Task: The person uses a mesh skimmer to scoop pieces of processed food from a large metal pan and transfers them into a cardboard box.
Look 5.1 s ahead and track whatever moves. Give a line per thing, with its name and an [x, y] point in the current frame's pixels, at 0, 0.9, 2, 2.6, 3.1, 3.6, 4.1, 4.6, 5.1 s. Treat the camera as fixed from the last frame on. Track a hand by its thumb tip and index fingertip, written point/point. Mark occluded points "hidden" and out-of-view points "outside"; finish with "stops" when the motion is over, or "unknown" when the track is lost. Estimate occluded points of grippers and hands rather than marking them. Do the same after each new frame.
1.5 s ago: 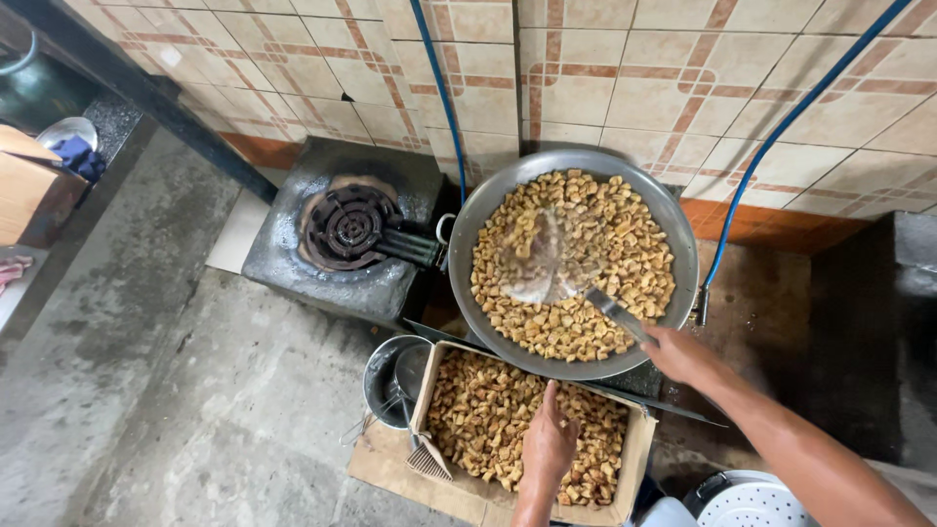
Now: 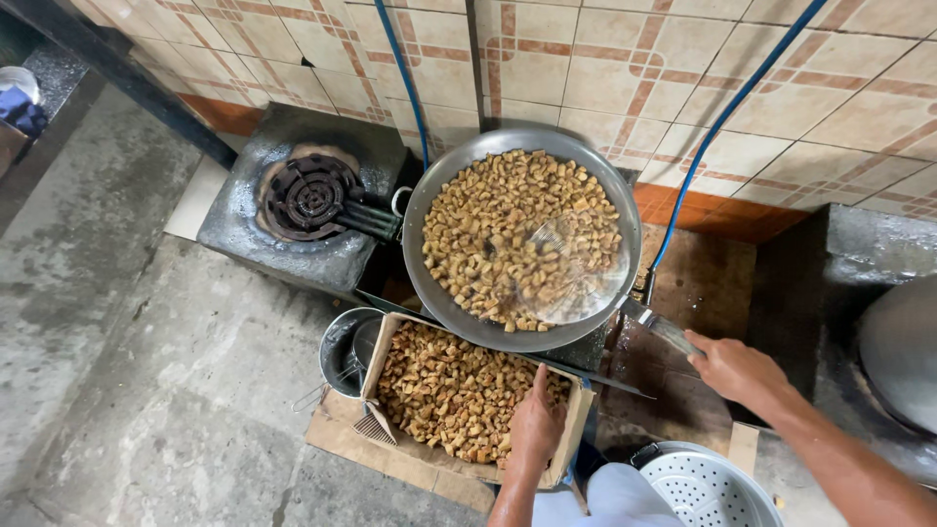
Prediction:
long-handled wire mesh skimmer: [624, 303] [585, 246] [514, 264] [540, 288] [576, 297] [617, 315] [615, 288] [583, 244] [529, 247]
left hand: [562, 409]/[536, 363] [551, 404]/[527, 362] [495, 411]/[468, 372] [539, 412]/[514, 370] [573, 409]/[547, 361] [623, 395]/[601, 346] [622, 379]/[601, 329] [578, 361]/[558, 317] [535, 365]/[510, 326]
right hand: [691, 358]/[686, 330] [624, 298]/[631, 285] [555, 315]/[557, 294] [593, 333]/[591, 312] [638, 340]/[634, 318] [679, 379]/[681, 355] [657, 355]/[663, 338] [615, 300]/[620, 290] [565, 299]/[567, 288]

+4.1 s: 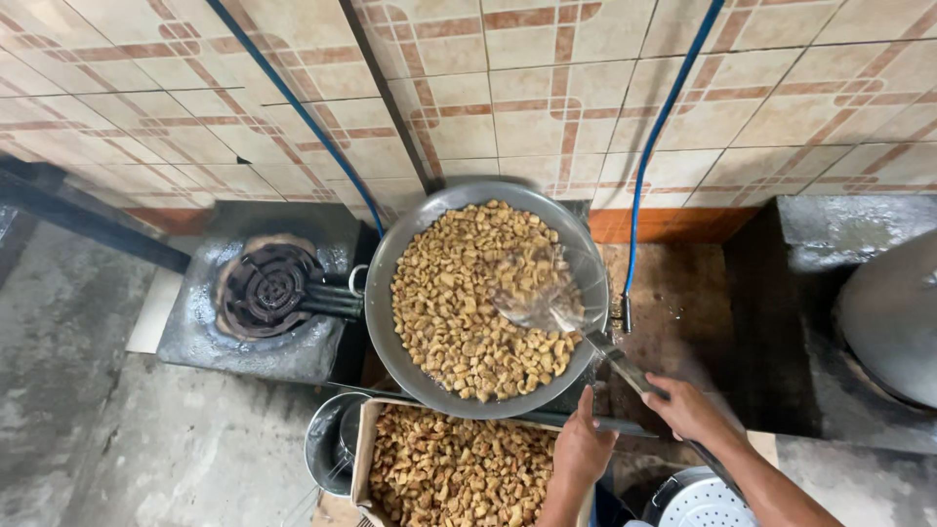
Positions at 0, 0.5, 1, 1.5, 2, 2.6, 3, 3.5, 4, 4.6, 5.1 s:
long-handled wire mesh skimmer: [589, 331] [549, 291] [496, 304] [510, 348] [491, 376] [547, 295] [598, 290] [539, 343] [503, 363] [560, 311] [565, 263]
left hand: [613, 433]/[581, 383] [565, 424]/[536, 379] [522, 436]/[489, 397] [522, 482]/[485, 433] [591, 499]/[530, 470] [661, 451]/[661, 432] [674, 407]/[661, 393] [591, 484]/[556, 459] [577, 526]/[533, 491] [643, 429]/[612, 414] [647, 346]/[648, 340]
right hand: [643, 397]/[647, 374] [591, 344]/[594, 331] [541, 353]/[541, 338] [564, 404]/[564, 375] [518, 453]/[519, 445] [601, 392]/[603, 365] [624, 364]/[627, 350] [558, 434]/[568, 425] [533, 456]/[538, 456] [593, 394]/[603, 380] [605, 328]/[608, 314]

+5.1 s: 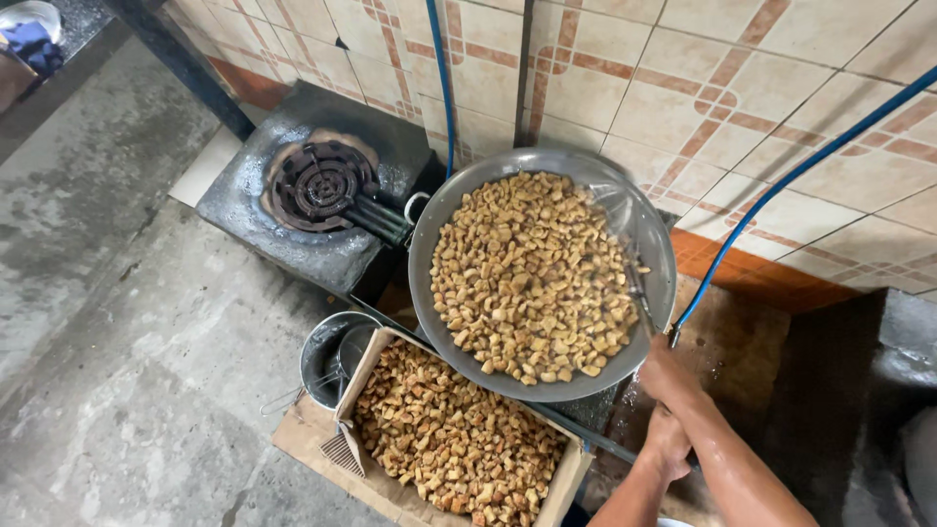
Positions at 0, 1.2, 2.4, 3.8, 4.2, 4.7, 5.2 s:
long-handled wire mesh skimmer: [634, 278] [569, 333] [585, 314] [643, 348] [553, 356] [504, 350] [566, 381]
left hand: [701, 396]/[700, 389] [660, 469]/[598, 457] [736, 448]/[742, 445] [652, 509]/[641, 494] [518, 516]/[499, 471] [498, 514]/[464, 470] outside/[527, 518]
right hand: [650, 360]/[657, 347] [588, 417]/[599, 416] [666, 409]/[658, 374] [618, 441]/[635, 437] [519, 444]/[528, 444] [477, 436]/[481, 442] [532, 473]/[546, 474]

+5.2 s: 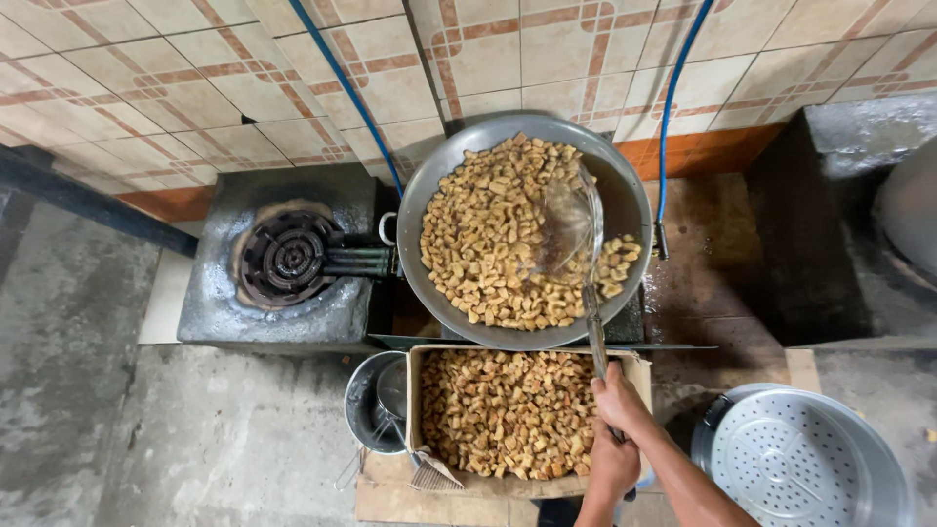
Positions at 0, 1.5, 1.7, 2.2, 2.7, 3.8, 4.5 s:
long-handled wire mesh skimmer: [589, 290] [496, 312] [527, 319] [536, 344] [444, 310] [474, 335] [387, 296]
left hand: [632, 432]/[611, 414] [473, 454]/[459, 425] [488, 458]/[488, 432] [465, 478]/[466, 463] [344, 410]/[347, 388] [359, 425]/[373, 417] [265, 321]/[281, 310]
right hand: [597, 377]/[609, 373] [471, 392]/[475, 395] [495, 400]/[507, 400] [474, 420]/[495, 417] [384, 367]/[392, 371] [394, 385]/[418, 389] [326, 308]/[330, 317]

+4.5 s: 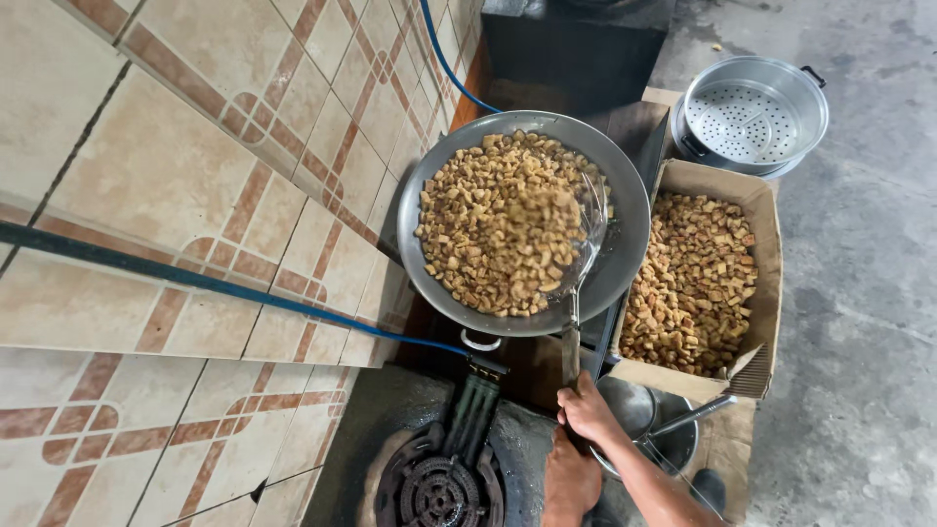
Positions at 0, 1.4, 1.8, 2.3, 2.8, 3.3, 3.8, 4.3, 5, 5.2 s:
long-handled wire mesh skimmer: [572, 299] [629, 298] [647, 305] [644, 288] [662, 272] [676, 223] [673, 205] [666, 176] [642, 142] [628, 139]
left hand: [585, 440]/[566, 431] [664, 416]/[674, 412] [700, 398]/[669, 378] [725, 362]/[703, 342] [740, 342]/[716, 328] [763, 287]/[697, 268] [781, 250]/[714, 242] [767, 209]/[711, 198] [761, 166]/[709, 163] [745, 175]/[692, 177]
right hand: [562, 390]/[572, 389] [656, 403]/[653, 394] [686, 399]/[700, 376] [737, 365]/[729, 325] [758, 320]/[735, 300] [776, 259]/[756, 231] [783, 224]/[756, 206] [779, 189]/[753, 175] [727, 149]/[702, 138] [718, 132]/[696, 127]

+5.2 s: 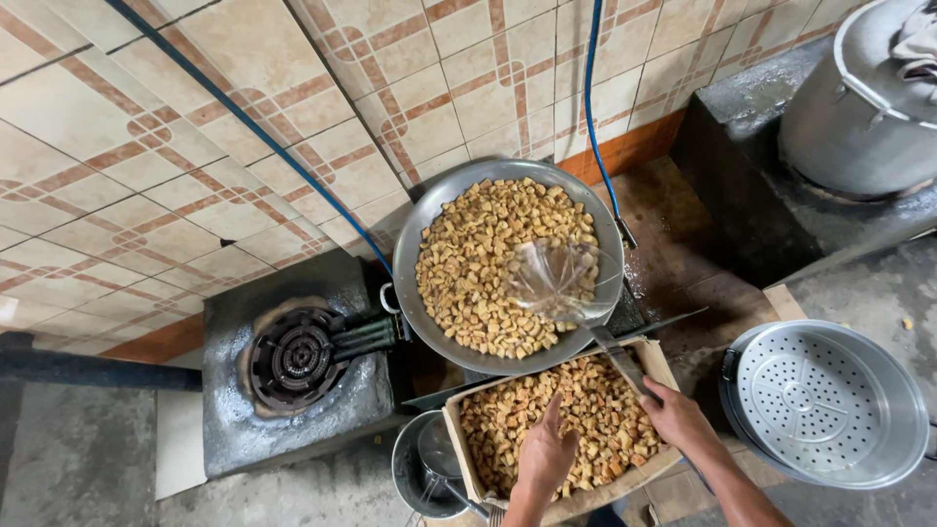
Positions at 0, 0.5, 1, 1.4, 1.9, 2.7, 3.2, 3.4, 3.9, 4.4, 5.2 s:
long-handled wire mesh skimmer: [593, 325] [567, 287] [520, 251] [490, 244] [462, 278] [470, 303] [513, 322] [526, 325] [576, 333] [592, 308] [531, 260]
left hand: [571, 434]/[551, 393] [522, 417]/[507, 376] [475, 406]/[462, 364] [441, 402]/[422, 361] [432, 417]/[415, 377] [437, 424]/[418, 384] [477, 434]/[458, 394] [509, 439]/[487, 398] [562, 443]/[530, 404] [578, 439]/[554, 397] [487, 434]/[474, 387]
right hand: [642, 397]/[646, 376] [603, 345]/[612, 330] [552, 310]/[562, 300] [526, 290]/[531, 277] [510, 325]/[510, 310] [527, 358]/[531, 329] [574, 372]/[574, 345] [587, 379]/[585, 353] [640, 374]/[635, 354] [632, 362]/[638, 341] [552, 315]/[564, 303]

